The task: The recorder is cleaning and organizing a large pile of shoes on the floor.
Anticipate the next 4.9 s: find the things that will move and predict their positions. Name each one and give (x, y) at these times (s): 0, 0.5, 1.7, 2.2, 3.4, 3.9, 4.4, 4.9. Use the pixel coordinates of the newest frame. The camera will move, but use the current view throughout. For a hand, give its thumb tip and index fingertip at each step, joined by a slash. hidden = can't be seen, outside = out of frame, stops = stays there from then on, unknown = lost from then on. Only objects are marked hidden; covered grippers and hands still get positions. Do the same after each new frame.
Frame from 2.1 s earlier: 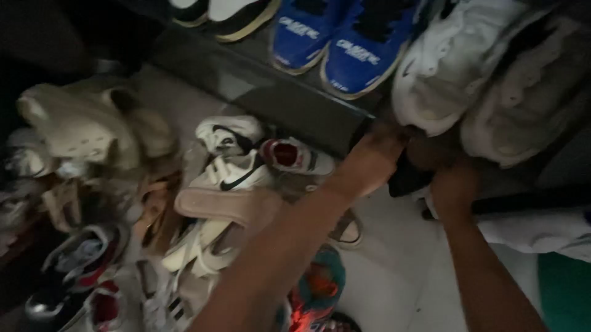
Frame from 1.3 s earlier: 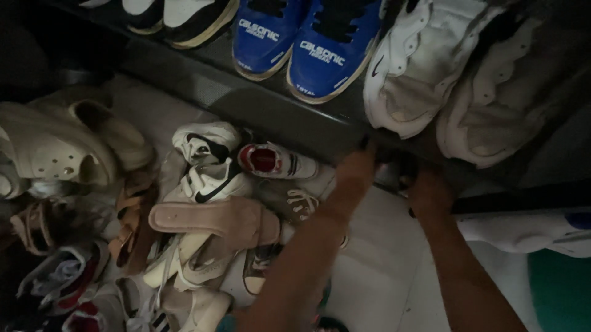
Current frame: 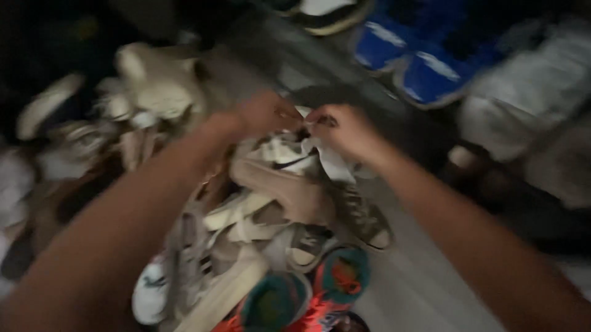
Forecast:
white wiping cloth: (331, 159) (198, 143) (281, 206) (251, 114) (293, 144) (298, 136) (291, 128) (108, 32)
cream lace-up sneaker: (240, 210) (240, 210) (240, 210) (240, 210) (220, 108) (228, 121) (216, 124) (152, 73)
beige platform sandal: (259, 231) (259, 231) (255, 218) (201, 105) (152, 95) (152, 95) (152, 95) hidden
left hand: (298, 124)/(296, 121) (154, 175)/(161, 167) (193, 199)/(204, 169) (183, 201)/(188, 178) (236, 153)/(236, 116) (234, 135)/(196, 90) (223, 143)/(231, 126) (140, 78)/(166, 90)
right hand: (314, 128)/(311, 120) (200, 129)/(178, 131) (264, 197)/(271, 195) (231, 77)/(233, 79) (253, 107)/(249, 97) (243, 116)/(239, 107) (237, 127)/(231, 112) (145, 71)/(88, 28)

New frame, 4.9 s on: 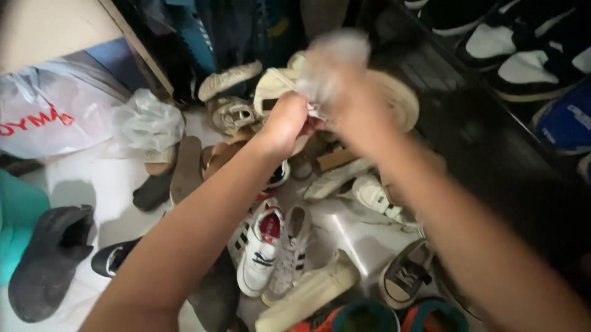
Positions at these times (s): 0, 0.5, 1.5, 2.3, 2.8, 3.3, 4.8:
white wiping cloth: (332, 60) (399, 53) (345, 102) (439, 77) (452, 59) (341, 170) (363, 221)
cream lace-up sneaker: (337, 97) (342, 95) (384, 80) (380, 42) (392, 17) (392, 25) (419, 176)
cream lace-up sneaker: (309, 293) (309, 293) (309, 293) (309, 293) (309, 293) (309, 293) (324, 288)
left hand: (313, 94)/(325, 109) (300, 111)/(312, 111) (369, 124)/(375, 116) (327, 73)/(361, 70) (328, 61)/(362, 55) (328, 52)/(364, 47) (345, 274)/(328, 258)
right hand: (339, 95)/(324, 54) (384, 96)/(385, 61) (382, 115)/(353, 98) (425, 107)/(440, 73) (434, 81)/(444, 48) (374, 173)/(358, 157) (359, 234)/(345, 218)

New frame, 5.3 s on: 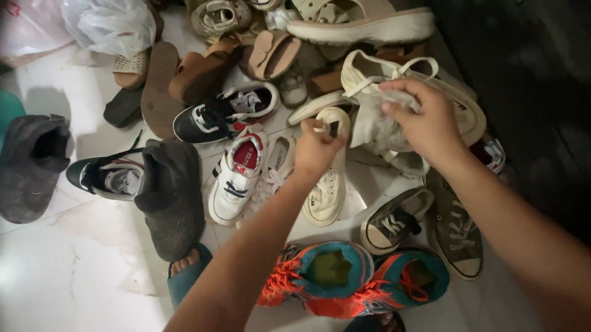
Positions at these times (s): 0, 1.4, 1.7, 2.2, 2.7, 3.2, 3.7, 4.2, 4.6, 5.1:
white wiping cloth: (380, 122) outside (363, 56) outside outside (396, 70) (398, 61) (414, 53) outside (447, 52)
cream lace-up sneaker: (325, 171) outside outside hidden hidden hidden hidden hidden hidden outside
left hand: (347, 138)/(320, 128) (336, 24)/(362, 23) outside/(339, 5) outside/(343, 17) outside/(444, 28) outside outside outside outside outside
right hand: (382, 109)/(381, 88) outside (375, 93)/(361, 42) (475, 30)/outside outside (408, 85)/(398, 81) (398, 97)/(391, 76) (409, 84)/(401, 57) outside (462, 86)/(451, 75)

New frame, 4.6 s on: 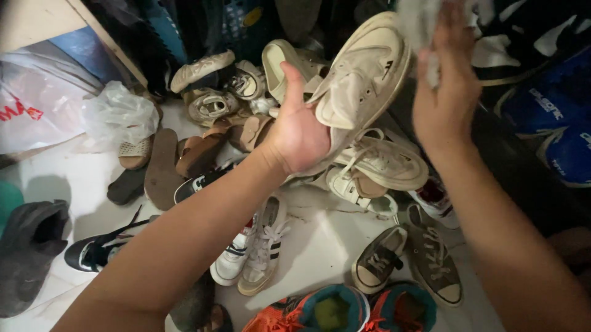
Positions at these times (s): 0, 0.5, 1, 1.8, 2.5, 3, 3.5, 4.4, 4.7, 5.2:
white wiping cloth: (429, 28) (364, 122) (329, 50) (413, 99) (392, 126) (385, 139) (380, 117) hidden hidden (529, 243)
cream lace-up sneaker: (383, 159) (383, 159) (383, 159) (383, 159) (383, 159) (383, 159) (366, 138) (525, 218) stops
cream lace-up sneaker: (356, 92) (306, 65) (310, 83) (354, 107) (340, 134) (338, 180) (345, 174) (496, 184) (514, 180) (508, 179)
left hand: (281, 60)/(360, 70) (235, 31)/(298, 20) (349, 153)/(350, 120) (385, 157)/(382, 134) (370, 123)/(352, 126) (338, 170)/(343, 159) (350, 183)/(350, 174) (504, 170)/(514, 157) (498, 200)/(498, 151) (496, 210)/(475, 152)
right hand: (410, 63)/(411, 36) (381, 144)/(371, 137) (351, 105)/(339, 70) (399, 100)/(398, 64) (383, 135)/(384, 105) (384, 139)/(365, 117) (368, 146)/(370, 135) (537, 203)/(541, 203) (538, 213)/(544, 208) (530, 209)/(537, 204)

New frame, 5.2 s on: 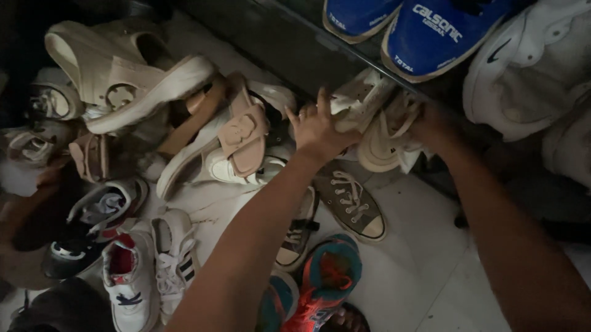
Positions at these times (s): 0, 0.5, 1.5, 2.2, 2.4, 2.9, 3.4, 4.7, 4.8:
white wiping cloth: (411, 152) (413, 152) (417, 151) (325, 154) (288, 150) (129, 104) (143, 101) (102, 192) (103, 190)
cream lace-up sneaker: (388, 136) (402, 131) (409, 141) (405, 125) stops
cream lace-up sneaker: (358, 103) (365, 105) (378, 93) (368, 99) stops
beige platform sandal: (151, 92) (151, 92) (151, 92) (151, 92) (151, 92) (151, 92) (149, 93) outside outside
black and white sneaker with red swoosh: (94, 229) (94, 229) (94, 229) (94, 229) (94, 229) (94, 229) (94, 229) (71, 236) (66, 232)
left hand: (362, 140)/(322, 86) (374, 126)/(331, 89) (382, 123)/(371, 81) (324, 128)/(320, 114) (242, 117)/(247, 111) outside (13, 201)/(9, 196) outside (11, 252)/(7, 254)
right hand: (400, 120)/(407, 110) (400, 125)/(406, 121) (411, 133)/(409, 135) (330, 120)/(328, 116) (284, 118)/(281, 125) (140, 97)/(121, 94) (158, 128)/(134, 101) (89, 242)/(83, 203) (97, 234)/(77, 194)

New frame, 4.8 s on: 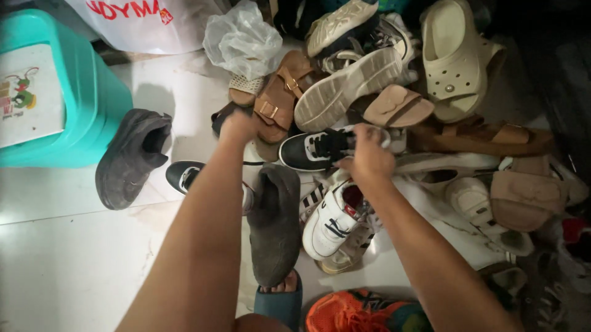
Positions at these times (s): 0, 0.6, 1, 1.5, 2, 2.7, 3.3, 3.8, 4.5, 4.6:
white wiping cloth: (377, 138) (362, 136) (531, 68) (541, 210) (484, 148) (534, 170) (563, 103) outside outside outside
dark gray slip-on shoe: (274, 224) (269, 216) (388, 145) (585, 93) (504, 124) (423, 137) (475, 162) outside (548, 127) (548, 161)
black and white sneaker with red swoosh: (332, 148) (341, 135) (433, 165) stops
left hand: (258, 120)/(250, 118) (273, 166)/(269, 157) (388, 89)/(419, 73) (543, 23)/outside (475, 59)/(506, 4) (454, 123)/(416, 118) (476, 150)/(481, 151) (493, 95)/(524, 79) (435, 112)/(489, 116) (456, 116)/(506, 123)
right hand: (340, 163)/(358, 127) (359, 136)/(366, 120) (555, 72)/(554, 41) (556, 203)/(550, 197) (492, 185)/(484, 165) (560, 178)/(548, 156) (569, 148)/(567, 116) outside outside outside

